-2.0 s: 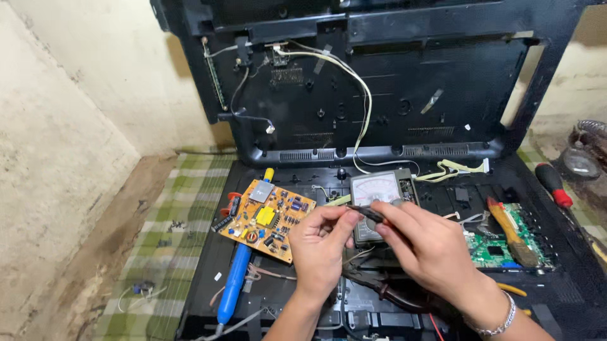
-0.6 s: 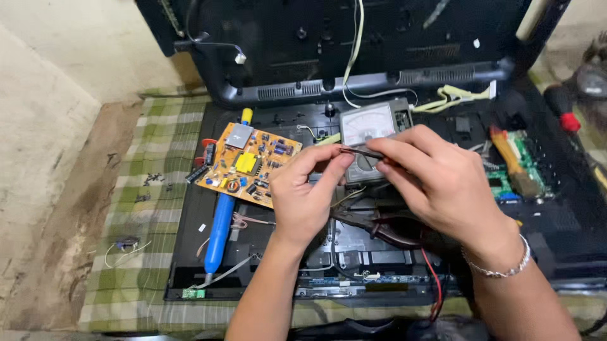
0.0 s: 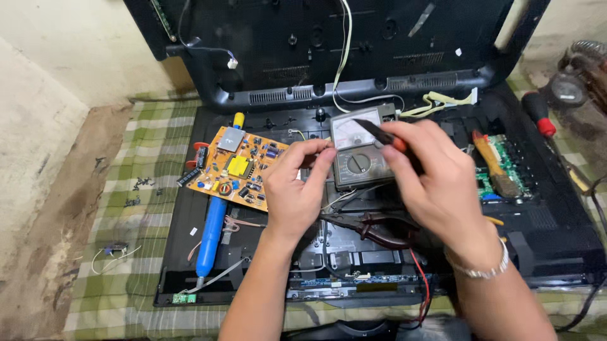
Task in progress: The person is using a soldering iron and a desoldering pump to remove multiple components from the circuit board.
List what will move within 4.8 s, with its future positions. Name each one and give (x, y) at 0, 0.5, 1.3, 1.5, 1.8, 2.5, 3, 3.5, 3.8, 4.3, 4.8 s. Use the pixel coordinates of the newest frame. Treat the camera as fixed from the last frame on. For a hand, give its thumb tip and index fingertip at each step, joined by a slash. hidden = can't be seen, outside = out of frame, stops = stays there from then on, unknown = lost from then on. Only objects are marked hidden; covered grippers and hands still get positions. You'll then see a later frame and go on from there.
dark scraper blade with orange handle: (383, 135) (411, 322) (409, 316) (404, 310) (426, 308) (399, 126) (413, 88) (436, 162) outside outside (509, 152)
small gray disc component with wire leads: (334, 146) (378, 148) (319, 271) (316, 265) (329, 235) (377, 121) (385, 150) (382, 158) (381, 162) (376, 162) (408, 174)
left hand: (332, 153)/(331, 147) (343, 162)/(340, 160) (312, 272)/(311, 266) (311, 268)/(310, 263) (308, 260)/(309, 255) (367, 135)/(364, 125) (368, 148)/(367, 146) (386, 157)/(382, 147) (379, 158)/(365, 151) (375, 162)/(361, 155) (397, 181)/(391, 175)
right hand: (389, 152)/(386, 131) (395, 321)/(402, 320) (401, 309)/(407, 305) (396, 309)/(406, 305) (408, 314)/(414, 289) (406, 145)/(399, 121) (421, 112)/(419, 92) (448, 166)/(437, 145) outside outside (499, 158)/(506, 137)

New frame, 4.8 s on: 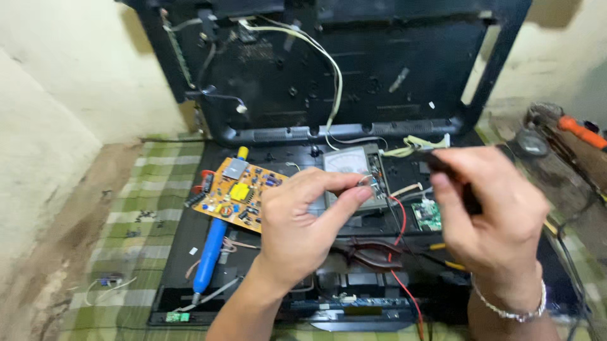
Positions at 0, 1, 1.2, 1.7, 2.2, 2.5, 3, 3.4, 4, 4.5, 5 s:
dark scraper blade with orange handle: (444, 169) (417, 188) (408, 192) (414, 178) (371, 172) (388, 146) (395, 141) (383, 168) (369, 169) (365, 177) (376, 171)
small gray disc component with wire leads: (374, 184) (376, 172) (378, 175) (374, 180) (359, 172) (371, 173) (375, 173) (367, 173) (361, 173) (359, 179) (366, 179)
left hand: (366, 189)/(361, 184) (364, 190)/(360, 183) (368, 189)/(372, 181) (372, 183)/(376, 173) (354, 176)/(354, 173) (350, 176)/(352, 172) (351, 173)/(353, 170) (348, 175)/(353, 173) (348, 174)/(353, 172) (351, 177)/(358, 175) (353, 179)/(360, 177)
right hand: (438, 174)/(440, 158) (397, 196)/(400, 171) (374, 192)/(378, 185) (381, 178)/(382, 178) (380, 184)/(371, 169) (394, 163)/(389, 147) (394, 162)/(392, 150) (384, 173)/(379, 163) (378, 173)/(372, 168) (379, 177)/(373, 172) (382, 177)/(377, 170)

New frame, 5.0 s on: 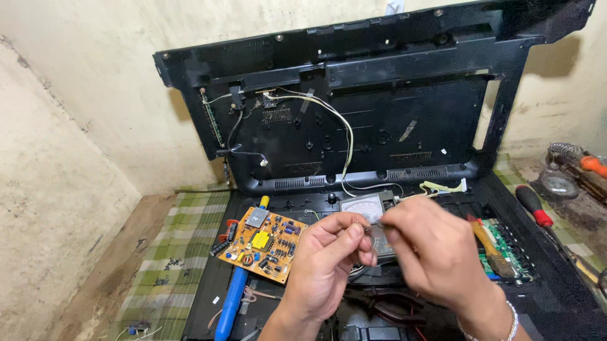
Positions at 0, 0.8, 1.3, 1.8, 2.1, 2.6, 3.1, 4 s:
dark scraper blade with orange handle: (381, 223) (382, 216) (375, 216) (399, 210) (396, 226) (383, 221) (368, 221) (367, 216)
small gray disc component with wire leads: (374, 229) (373, 228) (367, 220) (381, 222) (372, 226) (368, 224) (362, 224) (367, 222)
right hand: (387, 228)/(382, 221) (388, 221)/(385, 216) (386, 224)/(382, 215) (398, 221)/(396, 202) (376, 236)/(377, 225) (389, 232)/(383, 216) (380, 226)/(376, 218) (379, 226)/(376, 215)

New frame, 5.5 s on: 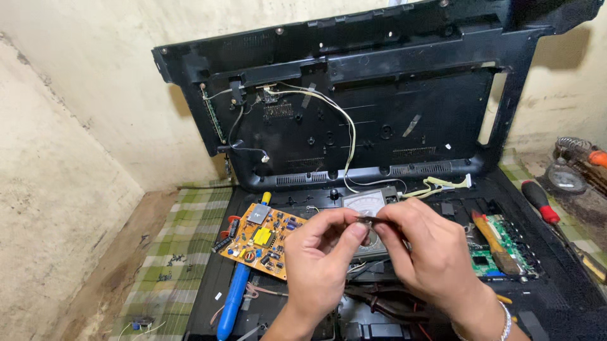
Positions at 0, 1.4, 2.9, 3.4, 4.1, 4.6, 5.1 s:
dark scraper blade with orange handle: (374, 220) (385, 197) (390, 199) (377, 218) (410, 191) (405, 184) (402, 218)
small gray disc component with wire leads: (365, 222) (381, 218) (385, 217) (370, 221) (382, 219) stops
left hand: (361, 226)/(360, 219) (360, 226)/(361, 223) (361, 223)/(362, 220) (362, 225)/(363, 219) (364, 229)/(364, 226) (365, 230)/(364, 228) (380, 233)/(381, 224)
right hand: (379, 224)/(381, 216) (393, 211)/(395, 199) (396, 213)/(399, 201) (382, 225)/(384, 214) (407, 207)/(409, 195) (410, 202)/(412, 193) (387, 229)/(386, 222)

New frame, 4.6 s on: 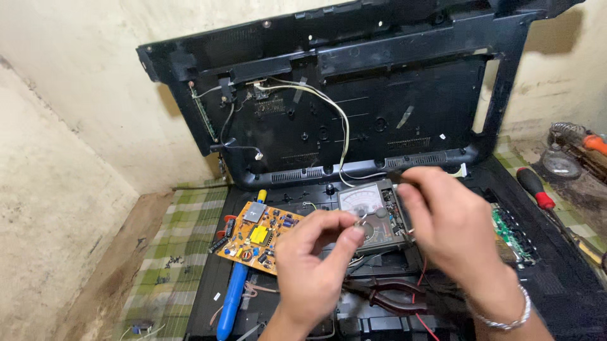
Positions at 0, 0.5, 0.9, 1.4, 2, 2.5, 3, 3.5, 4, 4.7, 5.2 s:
dark scraper blade with orange handle: (396, 177) (394, 212) (394, 214) (366, 215) (384, 199) (368, 215) (367, 213) (368, 211) (372, 211) (362, 209) (363, 210)
small gray disc component with wire leads: (377, 213) (376, 215) (371, 219) (357, 217) (374, 214) (362, 218) (360, 214) (366, 217) (362, 214) (356, 205) (362, 214)
left hand: (357, 226)/(356, 224) (372, 228)/(372, 219) (365, 225)/(367, 222) (351, 218)/(351, 214) (357, 219)/(360, 218) (353, 218)/(357, 220) (351, 215)/(353, 221) (358, 219)/(359, 220) (353, 216)/(354, 215) (347, 213)/(346, 212) (353, 216)/(353, 215)
right hand: (402, 196)/(404, 187) (380, 224)/(379, 217) (381, 221)/(380, 217) (372, 225)/(369, 218) (389, 210)/(388, 205) (378, 219)/(372, 212) (377, 215)/(375, 210) (378, 212)/(379, 208) (380, 212)/(380, 210) (369, 218)/(368, 212) (373, 215)/(372, 208)

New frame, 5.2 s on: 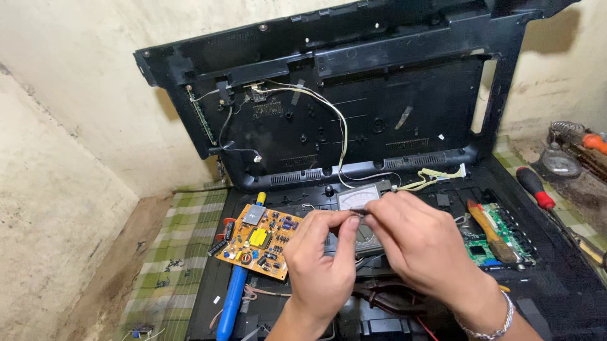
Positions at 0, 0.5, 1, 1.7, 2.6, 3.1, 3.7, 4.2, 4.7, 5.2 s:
dark scraper blade with orange handle: (361, 212) (367, 206) (361, 211) (373, 197) (360, 220) (368, 217) (366, 205) (360, 211) (395, 203) (393, 231)
small gray disc component with wire leads: (359, 217) (346, 208) (341, 209) (353, 212) (351, 214) (352, 216) (351, 213) (350, 213) (372, 216) (365, 229)
left hand: (350, 219)/(351, 218) (340, 215)/(342, 214) (336, 214)/(339, 215) (347, 216)/(348, 216) (346, 218)/(347, 217) (348, 220)/(347, 220) (346, 218)/(345, 218) (345, 217)/(344, 215) (350, 221)/(352, 220) (359, 229)/(361, 233)
right hand: (371, 218)/(370, 211) (372, 216)/(369, 208) (367, 220)/(365, 214) (379, 210)/(376, 210) (370, 223)/(365, 217) (375, 219)/(369, 216) (374, 214)/(371, 210) (374, 216)/(369, 209) (387, 213)/(385, 199) (370, 235)/(362, 217)

